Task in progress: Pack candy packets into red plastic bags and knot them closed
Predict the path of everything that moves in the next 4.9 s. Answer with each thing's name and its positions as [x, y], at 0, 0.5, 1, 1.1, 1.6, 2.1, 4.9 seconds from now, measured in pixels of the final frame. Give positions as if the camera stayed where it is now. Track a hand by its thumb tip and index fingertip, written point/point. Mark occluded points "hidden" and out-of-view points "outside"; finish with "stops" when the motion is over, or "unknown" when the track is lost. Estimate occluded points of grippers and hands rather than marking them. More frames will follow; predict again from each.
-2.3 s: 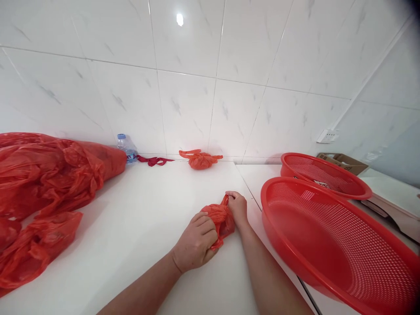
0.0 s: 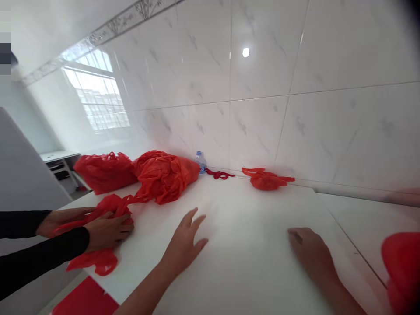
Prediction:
bundle of empty red plastic bags: [167, 178] [167, 178] [169, 178] [171, 178] [203, 190] [220, 179] [216, 182]
left hand: [200, 235]/[203, 216] [172, 183]/[150, 168] [166, 190]/[161, 178] [166, 190]/[164, 179] [204, 201]/[202, 190] [229, 204]/[218, 183] [271, 270]/[280, 263]
right hand: [292, 235]/[288, 234] [291, 233]/[288, 232] [291, 232]/[288, 231] [291, 232]/[288, 231] [291, 232]/[288, 231] [292, 232]/[287, 231] outside

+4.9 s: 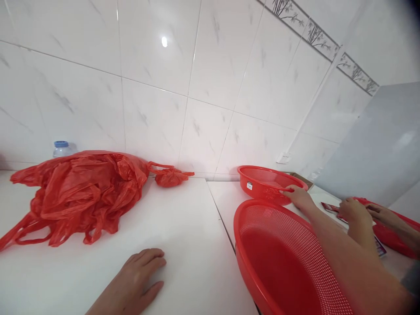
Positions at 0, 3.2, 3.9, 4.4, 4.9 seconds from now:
red plastic bag with loop handles: hidden hidden hidden [99, 238] [151, 239]
red plastic basket with sticker: [271, 185] [221, 267] stops
left hand: [156, 279]/[167, 264] [33, 238]/[23, 228] [62, 240]/[53, 216] [85, 217]/[89, 205] [81, 220]/[82, 203]

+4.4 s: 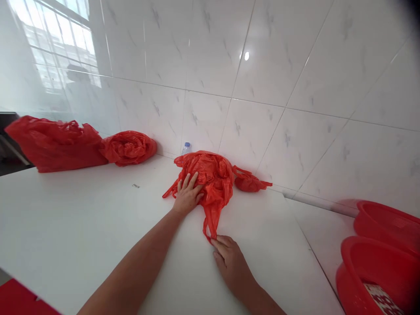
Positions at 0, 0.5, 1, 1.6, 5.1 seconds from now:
red plastic bag with loop handles: [213, 212] [242, 231] [244, 229] [258, 219] [265, 256]
left hand: [202, 194]/[203, 186] [201, 195]/[202, 184] [241, 222]/[235, 205] [224, 217]/[224, 212] [256, 276]/[254, 245]
right hand: [217, 253]/[208, 241] [277, 241]/[277, 245] [263, 248]/[266, 262] [294, 244]/[294, 235] [254, 250]/[249, 236]

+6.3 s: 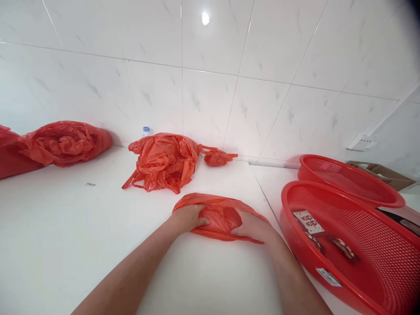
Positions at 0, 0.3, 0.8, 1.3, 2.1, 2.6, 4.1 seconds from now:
left hand: [209, 221]/[210, 205] [209, 221]/[210, 205] [212, 231]/[213, 215] [208, 210]/[214, 204] [202, 204]/[206, 200] [194, 196]/[195, 199] [217, 240]/[215, 207]
right hand: [234, 232]/[228, 214] [229, 223]/[230, 206] [224, 215]/[226, 198] [228, 217]/[229, 202] [232, 208]/[229, 201] [220, 219]/[218, 202] [231, 198]/[227, 202]

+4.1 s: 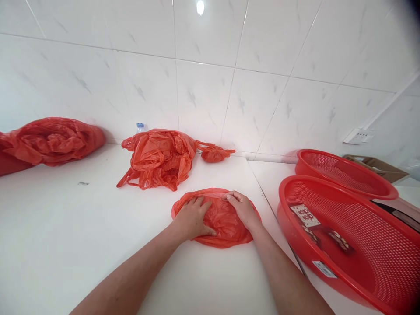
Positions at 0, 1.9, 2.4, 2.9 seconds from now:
red plastic bag with loop handles: [217, 217] hidden [215, 208] [217, 209]
dark red candy packet: [310, 234] [310, 234] [312, 224] [313, 213]
right hand: [228, 195]/[224, 198] [326, 236]/[321, 224] unknown

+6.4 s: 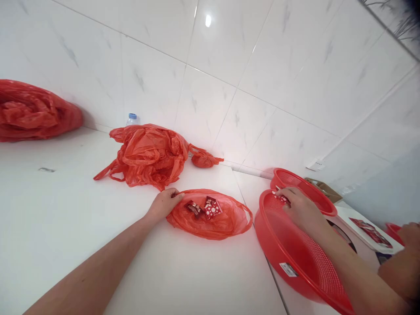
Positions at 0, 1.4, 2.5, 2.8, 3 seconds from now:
red plastic bag with loop handles: [209, 214] [209, 216] [199, 198] stops
white and red candy packet: [281, 196] [208, 209] hidden hidden hidden
left hand: [183, 195]/[179, 201] [181, 195]/[173, 186] [155, 174]/[154, 170] [167, 207]/[164, 187] [188, 200]/[183, 186]
right hand: [286, 198]/[276, 194] [238, 228]/[253, 217] [252, 207]/[255, 197] [229, 202]/[236, 191] unknown

